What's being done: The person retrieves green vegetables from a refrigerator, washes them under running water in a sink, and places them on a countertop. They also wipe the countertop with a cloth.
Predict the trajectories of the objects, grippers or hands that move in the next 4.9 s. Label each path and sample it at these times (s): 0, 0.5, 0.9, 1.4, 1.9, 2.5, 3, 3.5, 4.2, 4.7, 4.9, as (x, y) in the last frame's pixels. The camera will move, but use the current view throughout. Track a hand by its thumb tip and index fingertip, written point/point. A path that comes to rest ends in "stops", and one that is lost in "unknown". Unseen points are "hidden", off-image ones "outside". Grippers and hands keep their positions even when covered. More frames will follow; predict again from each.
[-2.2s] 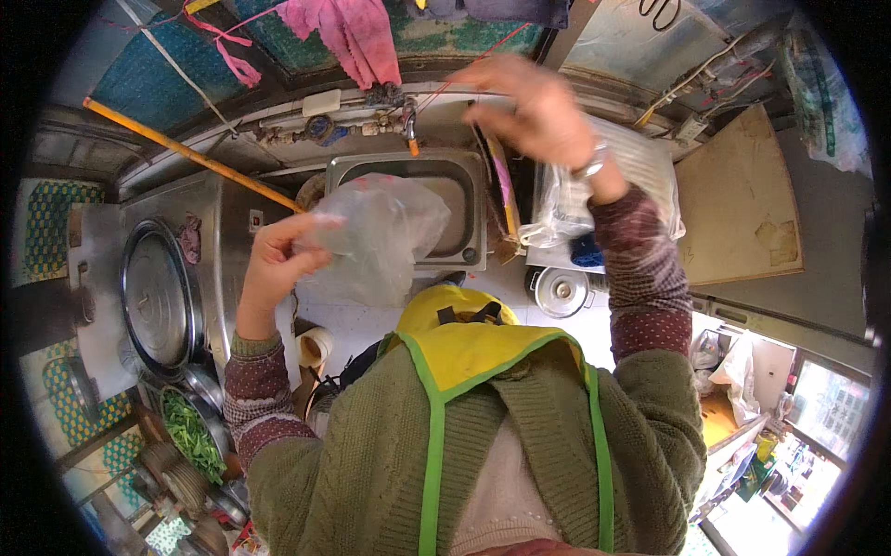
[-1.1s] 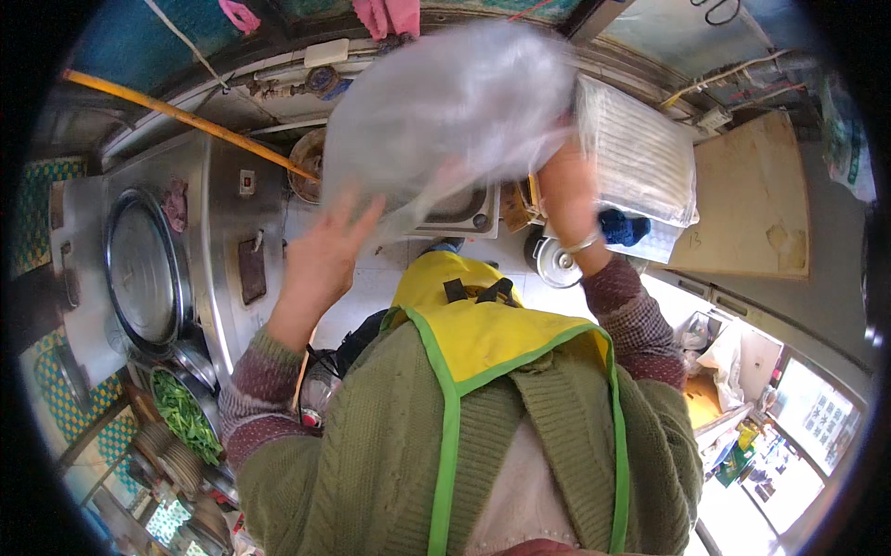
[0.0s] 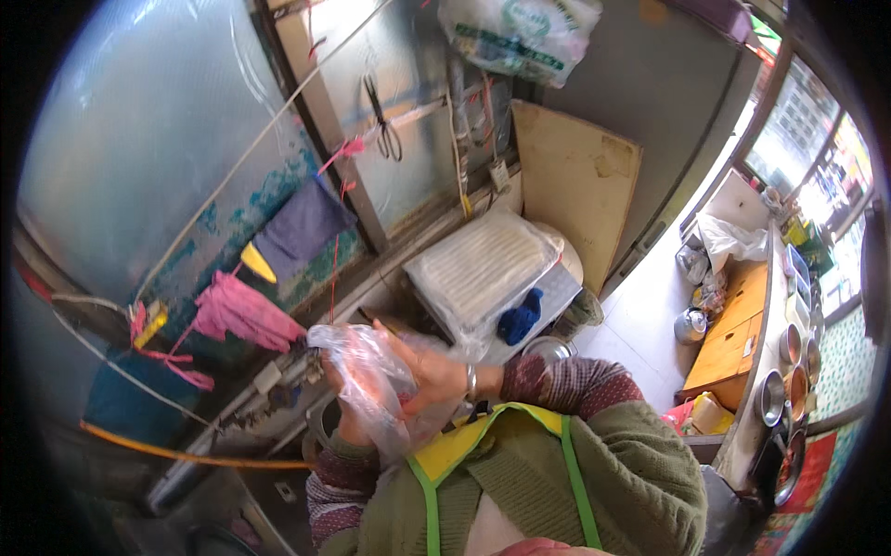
clear plastic bag with red print: (376, 382) (486, 241) (473, 224) outside outside hidden hidden hidden hidden hidden hidden
left hand: (345, 346)/(365, 334) (474, 315)/(446, 253) (498, 235)/(474, 194) (451, 321)/(424, 297) (437, 390)/(423, 384) (480, 461)/(471, 454) outside (619, 554)/outside (681, 533)/(686, 535) (676, 549)/(692, 548) outside
right hand: (407, 408)/(380, 330) (507, 267)/(482, 247) (546, 245)/(532, 163) outside outside (412, 2)/outside (397, 462)/(396, 452) outside outside outside outside

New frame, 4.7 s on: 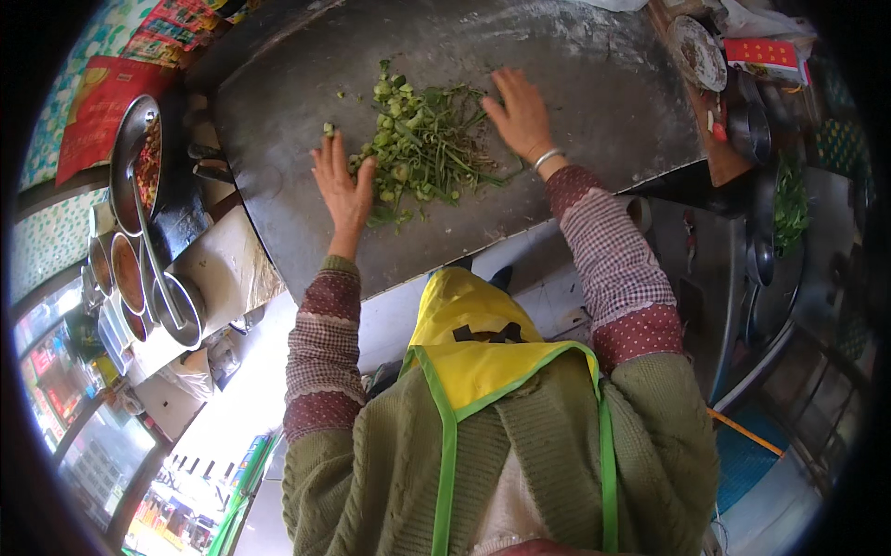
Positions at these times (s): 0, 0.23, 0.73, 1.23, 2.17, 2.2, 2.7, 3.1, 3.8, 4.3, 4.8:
pile of green vegetable scraps: (420, 142) (419, 121) (415, 144) (620, 214) (662, 412) (661, 411) hidden hidden (460, 125) (400, 106) (418, 166)
left hand: (374, 160)/(341, 134) (429, 148)/(406, 118) (381, 135)/(397, 114) (605, 180)/(610, 165) (664, 402)/(660, 398) (664, 401)/(660, 396) (660, 394)/(649, 387) (680, 380)/(673, 382) (468, 247)/(415, 213) (411, 151)/(330, 113) (434, 207)/(392, 151)
right hand: (484, 100)/(499, 73) (432, 131)/(439, 100) (428, 111)/(407, 105) (660, 213)/(655, 191) (655, 410)/(658, 399) (654, 407)/(656, 396) (655, 387)/(651, 379) (665, 400)/(663, 395) (573, 197)/(561, 180) (409, 77)/(412, 47) (433, 154)/(418, 131)

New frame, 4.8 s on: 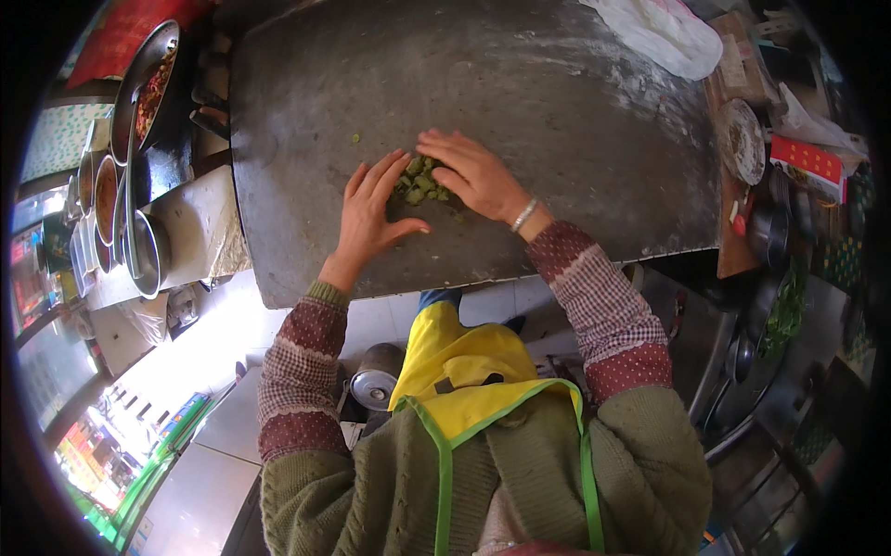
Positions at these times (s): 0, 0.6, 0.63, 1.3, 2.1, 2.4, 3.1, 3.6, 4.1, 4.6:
pile of green vegetable scraps: (422, 181) (441, 154) (442, 154) (597, 281) (614, 485) (604, 464) (545, 359) (438, 188) stops
left hand: (427, 227)/(399, 154) (442, 170)/(431, 136) (443, 167)/(433, 135) (584, 244)/(598, 222) (626, 473)/(623, 474) (622, 462)/(614, 462) (635, 409)/(632, 409) (408, 291)/(419, 274) (382, 281)/(398, 270) (373, 204)/(346, 165)
right hand: (443, 170)/(434, 140) (452, 155)/(446, 131) (453, 152)/(444, 130) (632, 271)/(614, 240) (614, 486)/(620, 477) (607, 472)/(609, 464) (647, 443)/(651, 435) (455, 271)/(500, 211) (381, 156)/(372, 113) (476, 211)/(487, 158)

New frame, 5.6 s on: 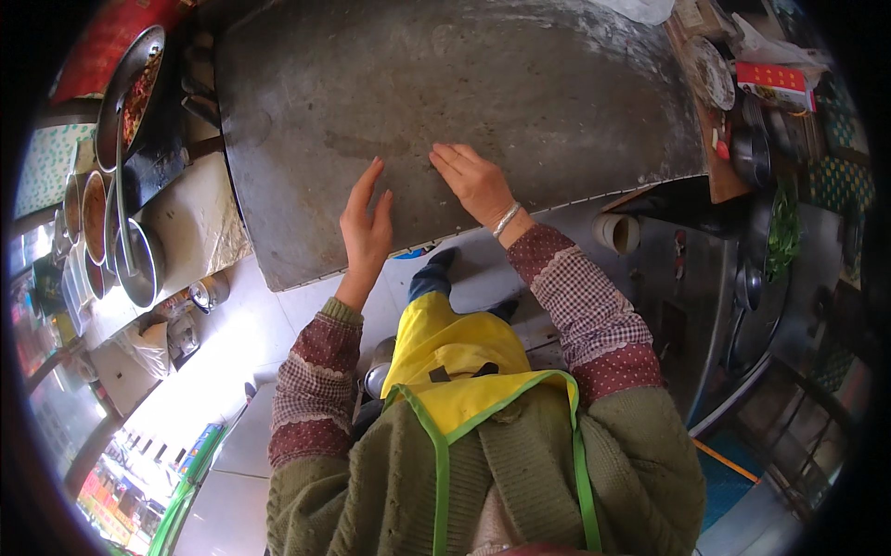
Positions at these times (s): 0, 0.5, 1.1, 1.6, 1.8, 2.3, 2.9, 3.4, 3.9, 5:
left hand: (385, 196)/(380, 166) (450, 176)/(459, 140) (432, 202)/(432, 181) (482, 233)/(505, 232) (538, 274)/(555, 284) (649, 406)/(640, 416) (586, 444)/(572, 438) (547, 436)/(540, 431) (549, 431)/(540, 437) (537, 433)/(526, 432)
right hand: (452, 173)/(434, 156) (486, 147)/(480, 135) (458, 180)/(449, 161) (504, 236)/(501, 228) (554, 306)/(553, 299) (638, 426)/(641, 425) (574, 493)/(577, 497) (549, 489)/(547, 492) (538, 442)/(543, 437) (533, 430)/(527, 428)

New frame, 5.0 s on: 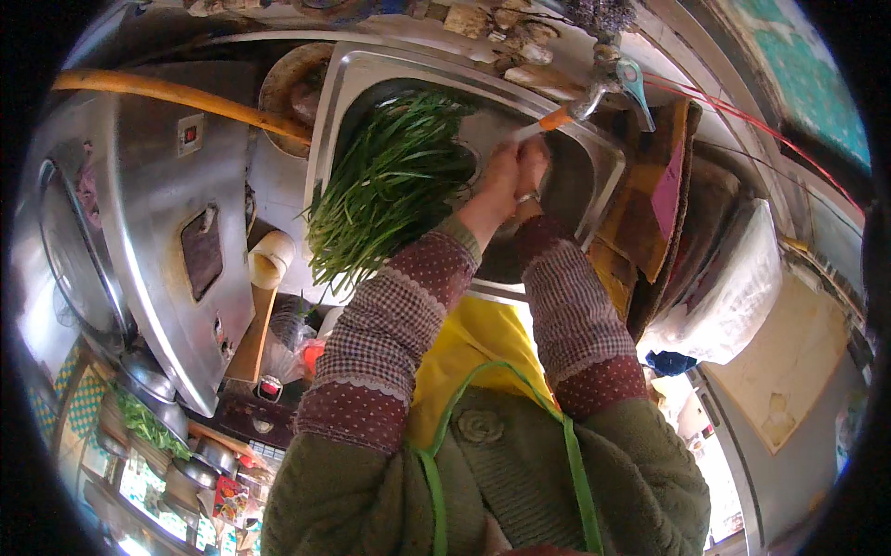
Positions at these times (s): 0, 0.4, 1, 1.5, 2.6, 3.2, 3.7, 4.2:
bunch of long green chives: (386, 183) (376, 174) (407, 201) (471, 232) (99, 296) (104, 305) (116, 306) (116, 306)
left hand: (503, 132)/(518, 144) (471, 148)/(440, 98) (420, 214)/(422, 204) (482, 258)/(467, 223) (103, 319)/(90, 313) (123, 321)/(109, 328) (458, 118)/(486, 127) (454, 156)/(437, 144)
right hand: (505, 136)/(511, 140) (476, 178)/(471, 174) (420, 182)/(408, 181) (481, 233)/(477, 220) (88, 337)/(73, 304) (362, 156)/(358, 163) (518, 111)/(513, 106) (498, 143)/(503, 141)

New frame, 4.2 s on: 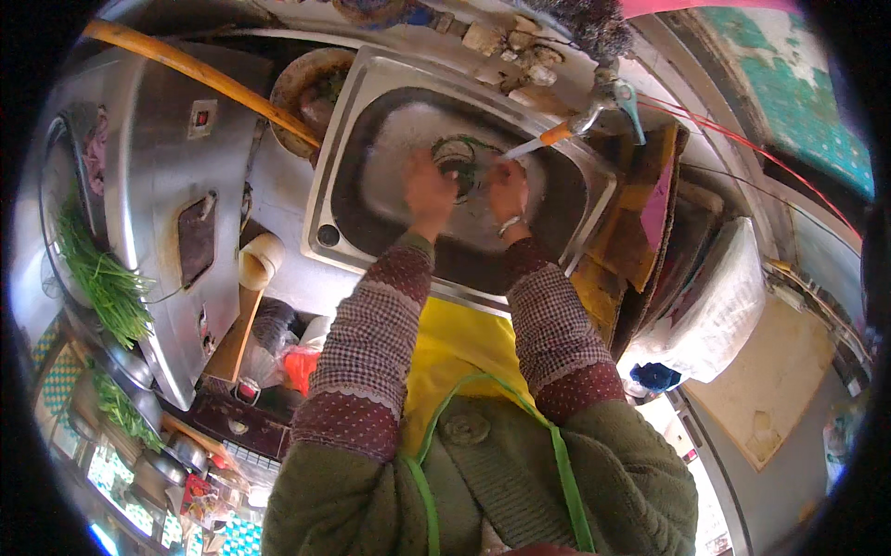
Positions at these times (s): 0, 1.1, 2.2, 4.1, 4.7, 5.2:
small dusty pink wiping cloth: (96, 150) (96, 150) (99, 154) (268, 465) (305, 483) (352, 502)
left hand: (453, 170)/(437, 158) (398, 186)/(395, 157) (271, 396)/(258, 386) (352, 517)/(334, 517) (388, 507)/(383, 503) (412, 509)/(409, 505)
right hand: (496, 161)/(501, 160) (501, 174)/(499, 164) (93, 162)/(98, 151) (277, 472)/(272, 471) (319, 479)/(316, 484) (365, 500)/(363, 507)

